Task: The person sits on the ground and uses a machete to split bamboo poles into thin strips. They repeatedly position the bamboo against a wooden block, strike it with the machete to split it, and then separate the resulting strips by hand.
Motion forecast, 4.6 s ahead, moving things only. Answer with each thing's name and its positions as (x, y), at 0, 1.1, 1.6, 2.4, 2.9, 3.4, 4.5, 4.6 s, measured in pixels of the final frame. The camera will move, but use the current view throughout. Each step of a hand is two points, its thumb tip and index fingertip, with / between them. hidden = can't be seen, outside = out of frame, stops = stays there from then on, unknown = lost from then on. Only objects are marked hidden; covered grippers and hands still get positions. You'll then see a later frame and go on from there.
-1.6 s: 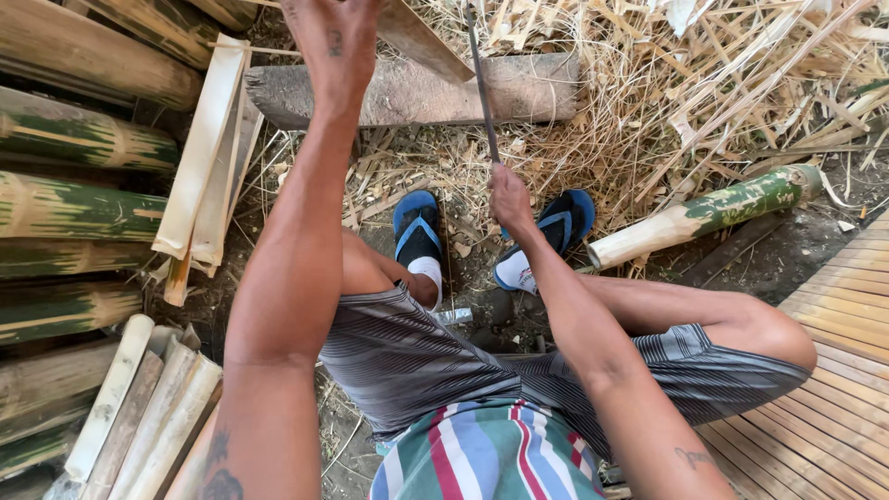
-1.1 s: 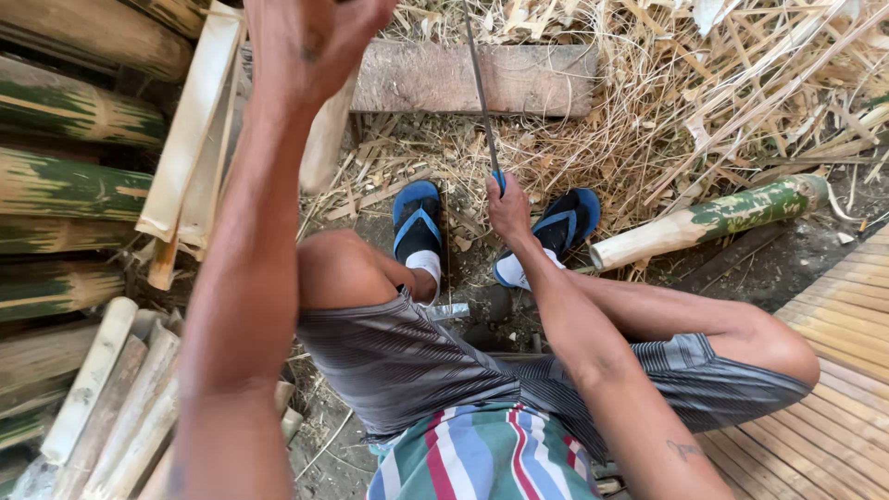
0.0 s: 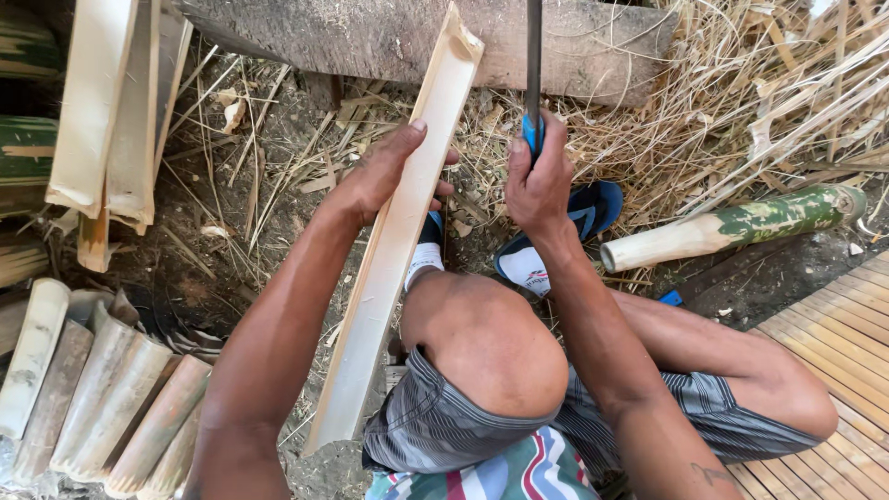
machete with blue handle: (533, 62) (485, 53) (486, 61) (484, 49) (508, 64) (464, 52) (480, 33) (481, 34)
pale split bamboo slat: (400, 229) (407, 233) (408, 235) (407, 231) (198, 148) (163, 65) (170, 80) (173, 92)
left hand: (418, 124)/(441, 135) (430, 126)/(450, 144) (430, 130)/(449, 142) (426, 135)/(427, 131) (383, 71)/(357, 76) (385, 26)/(351, 21) (384, 38)/(341, 39) (382, 38)/(339, 49)
right hand: (520, 139)/(532, 118) (490, 126)/(501, 117) (490, 140)/(506, 124) (488, 127)/(498, 124) (513, 149)/(527, 129) (487, 123)/(496, 120) (492, 110)/(501, 114) (490, 113)/(500, 112)

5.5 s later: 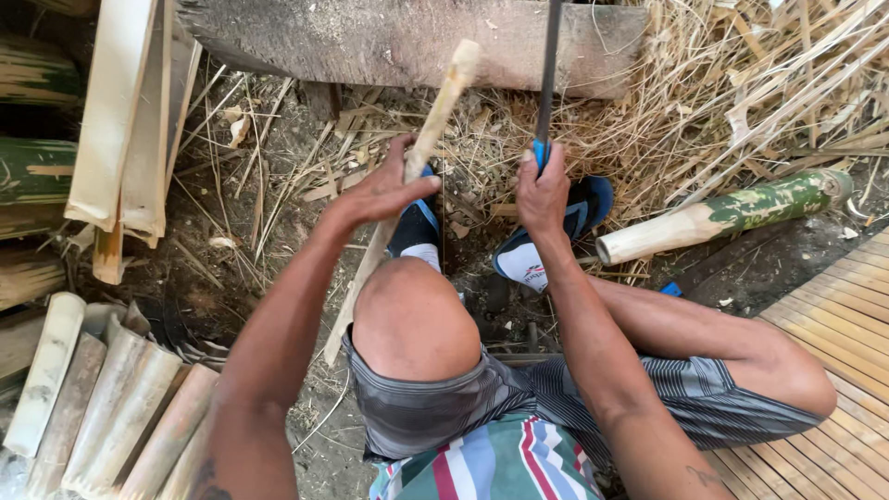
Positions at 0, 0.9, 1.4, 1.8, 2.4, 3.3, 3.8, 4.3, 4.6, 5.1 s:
machete with blue handle: (549, 72) (507, 61) (505, 57) (508, 48) (498, 42) (491, 17) (561, 16) (488, 5) (516, 1) outside
pale split bamboo slat: (400, 197) (414, 202) (414, 197) (411, 194) (402, 189) (393, 172) (415, 143) (389, 148) (351, 137) (262, 44)
left hand: (436, 190)/(413, 142) (451, 195)/(433, 141) (447, 198)/(433, 140) (442, 195)/(429, 130) (428, 190)/(421, 120) (429, 171)/(416, 110) (414, 171)/(414, 106) (391, 179)/(394, 122) (385, 163)/(364, 85) (344, 62)/(359, 11)
right hand: (529, 150)/(532, 151) (491, 123)/(498, 113) (487, 118)/(498, 107) (493, 114)/(500, 111) (495, 107)/(503, 107) (498, 82)/(511, 88) (536, 77)/(543, 67) (509, 99)/(521, 93) (525, 96)/(535, 89) (526, 67)/(537, 63)

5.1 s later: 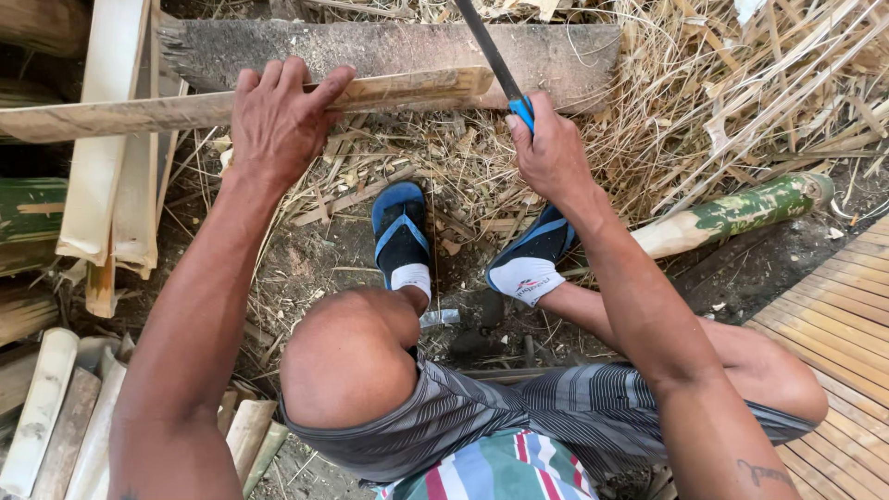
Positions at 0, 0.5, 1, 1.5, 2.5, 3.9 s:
machete with blue handle: (489, 50) (476, 57) (512, 48) (465, 53) (484, 55) (445, 67)
pale split bamboo slat: (257, 106) (264, 113) (287, 107) (315, 144) (314, 150) (392, 212)
left hand: (337, 116)/(348, 71) (334, 105)/(344, 85) (336, 101)/(344, 83) (357, 136)/(363, 105) (352, 148)/(355, 109) (399, 231)/(399, 176)
right hand: (512, 115)/(523, 110) (515, 114)/(527, 119) (520, 102)/(531, 108) (503, 123)/(520, 107) (499, 118)/(517, 116) (461, 136)/(469, 130)

